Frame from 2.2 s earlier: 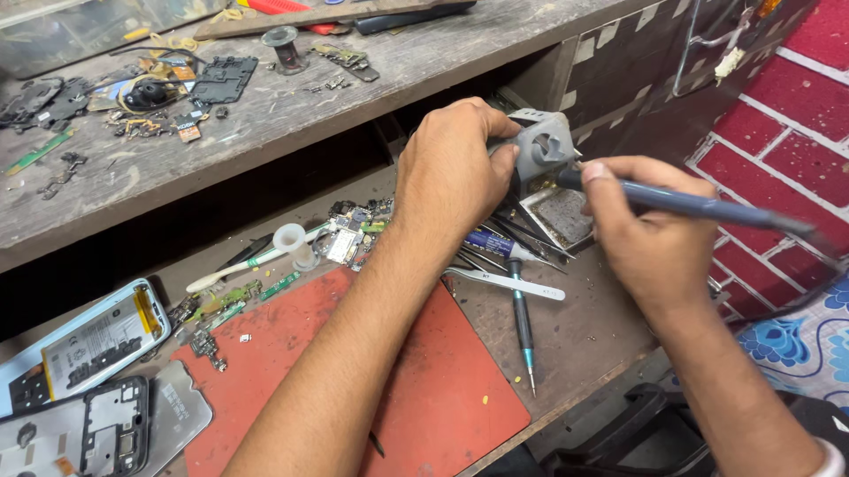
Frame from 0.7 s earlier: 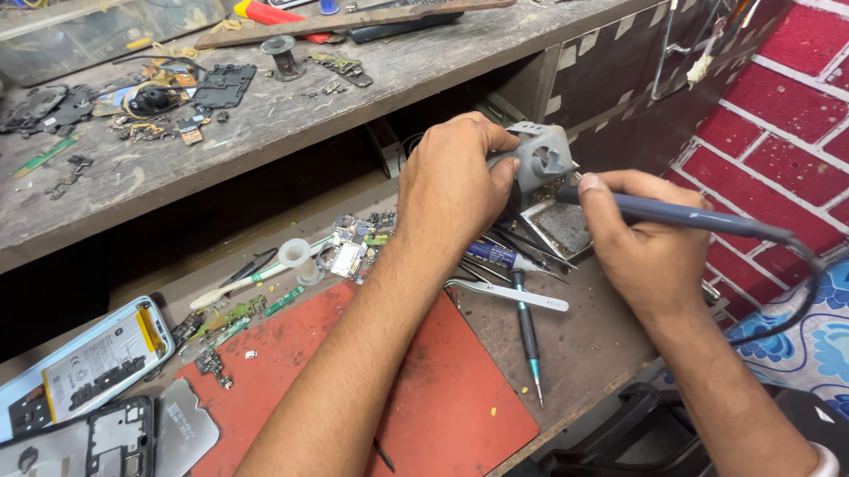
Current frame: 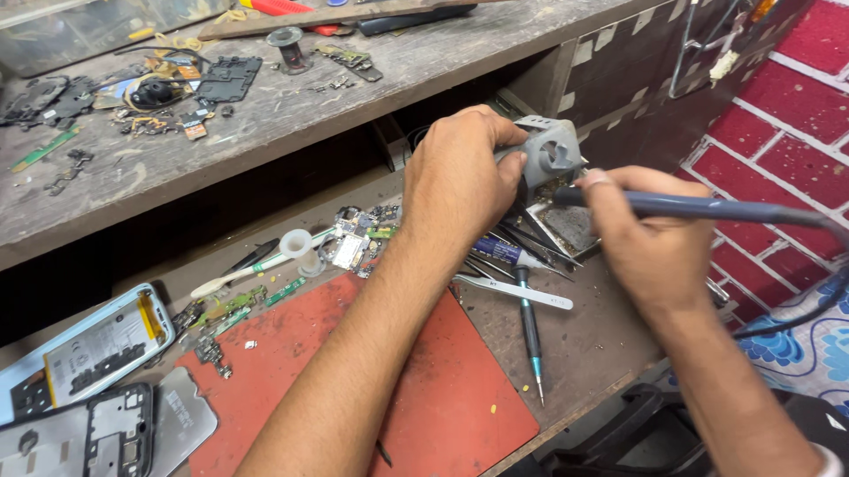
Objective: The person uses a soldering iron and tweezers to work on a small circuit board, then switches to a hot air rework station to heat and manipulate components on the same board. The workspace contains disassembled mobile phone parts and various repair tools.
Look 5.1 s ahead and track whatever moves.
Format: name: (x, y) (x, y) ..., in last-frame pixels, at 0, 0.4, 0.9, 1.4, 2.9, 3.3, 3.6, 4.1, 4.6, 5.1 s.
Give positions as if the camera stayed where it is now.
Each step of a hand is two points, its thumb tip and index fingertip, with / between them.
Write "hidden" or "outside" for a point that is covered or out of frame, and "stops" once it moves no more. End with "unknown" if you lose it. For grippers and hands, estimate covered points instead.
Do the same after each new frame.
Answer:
blue-grey soldering iron: (658, 204) (663, 205) (651, 208) (645, 212) (647, 268) (526, 323) (492, 324) (492, 333) (487, 338) (476, 340)
silver metal tweezers: (515, 290) (515, 290) (515, 290) (515, 290) (260, 241) (264, 315) (282, 319) stops
left hand: (522, 160)/(524, 138) (525, 160)/(526, 140) (525, 162)/(527, 141) (523, 160)/(525, 138) (293, 272)/(280, 244) (294, 337)/(286, 323) (307, 332)/(301, 327) (310, 325)/(304, 328) stops
right hand: (592, 174)/(581, 192) (602, 175)/(593, 176) (591, 174)/(585, 183) (595, 175)/(591, 181) (612, 254)/(604, 237) (447, 325)/(440, 301) (417, 337)/(413, 313) (413, 338)/(411, 318) (407, 344)/(407, 321) (394, 350)/(391, 322)

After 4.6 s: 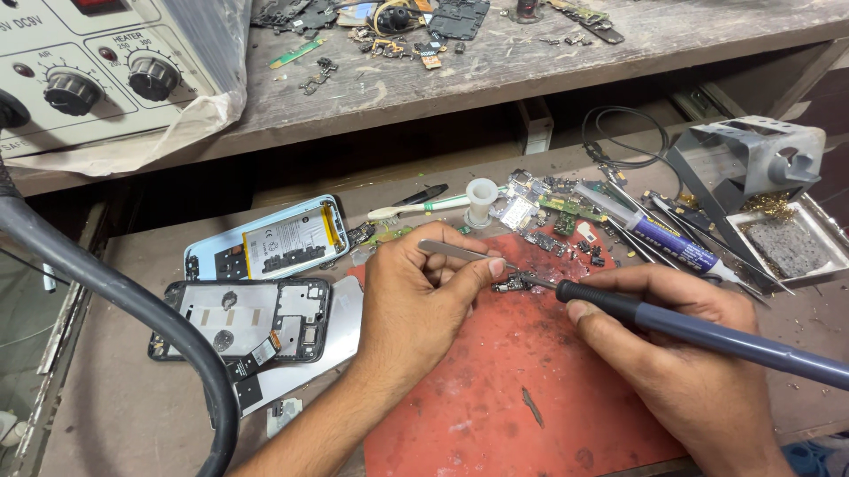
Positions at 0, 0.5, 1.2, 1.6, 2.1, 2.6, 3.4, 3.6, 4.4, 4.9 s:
blue-grey soldering iron: (682, 326) (675, 324) (669, 311) (676, 316) (688, 316) (683, 315) stops
right hand: (580, 309)/(580, 287) (570, 311)/(569, 282) (572, 307)/(573, 280) (562, 308)/(562, 285) (573, 307)/(574, 283) (568, 310)/(570, 285) stops

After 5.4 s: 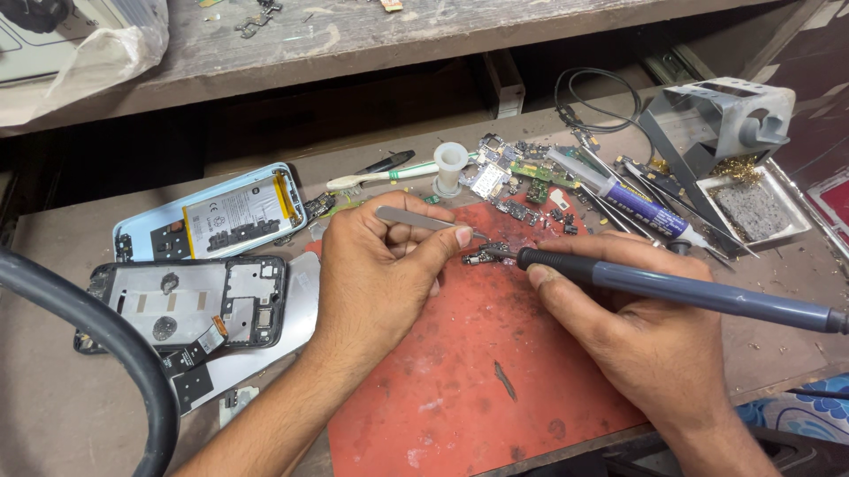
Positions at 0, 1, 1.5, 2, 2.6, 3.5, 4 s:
blue-grey soldering iron: (659, 285) (658, 283) (659, 282) (662, 283) (662, 284) (682, 284) (676, 286)
right hand: (541, 276)/(544, 247) (542, 274)/(544, 249) (541, 273)/(546, 245) (543, 273)/(545, 247) (543, 273)/(544, 247) (577, 263)/(571, 243) (569, 268)/(564, 255)

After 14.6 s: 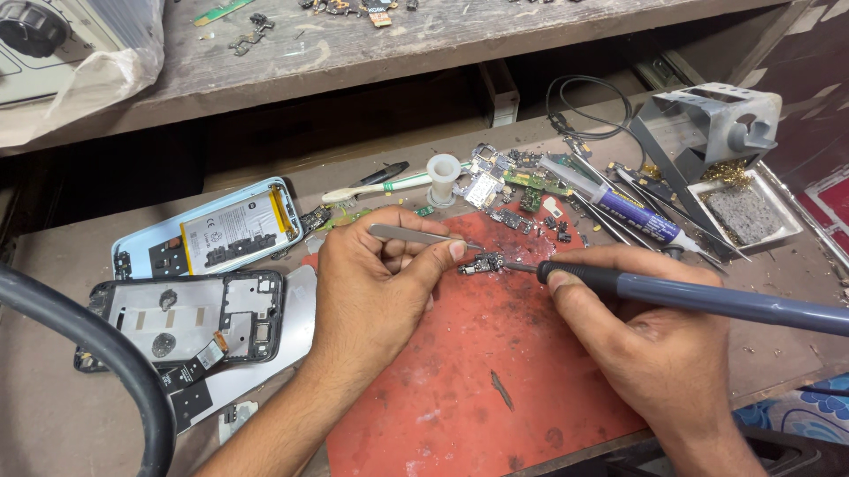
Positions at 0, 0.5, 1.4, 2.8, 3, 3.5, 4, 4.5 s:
right hand: (561, 276)/(555, 262) (564, 277)/(558, 264) (561, 277)/(556, 264) (561, 275)/(558, 262) (574, 266)/(571, 248) (559, 274)/(556, 261) stops

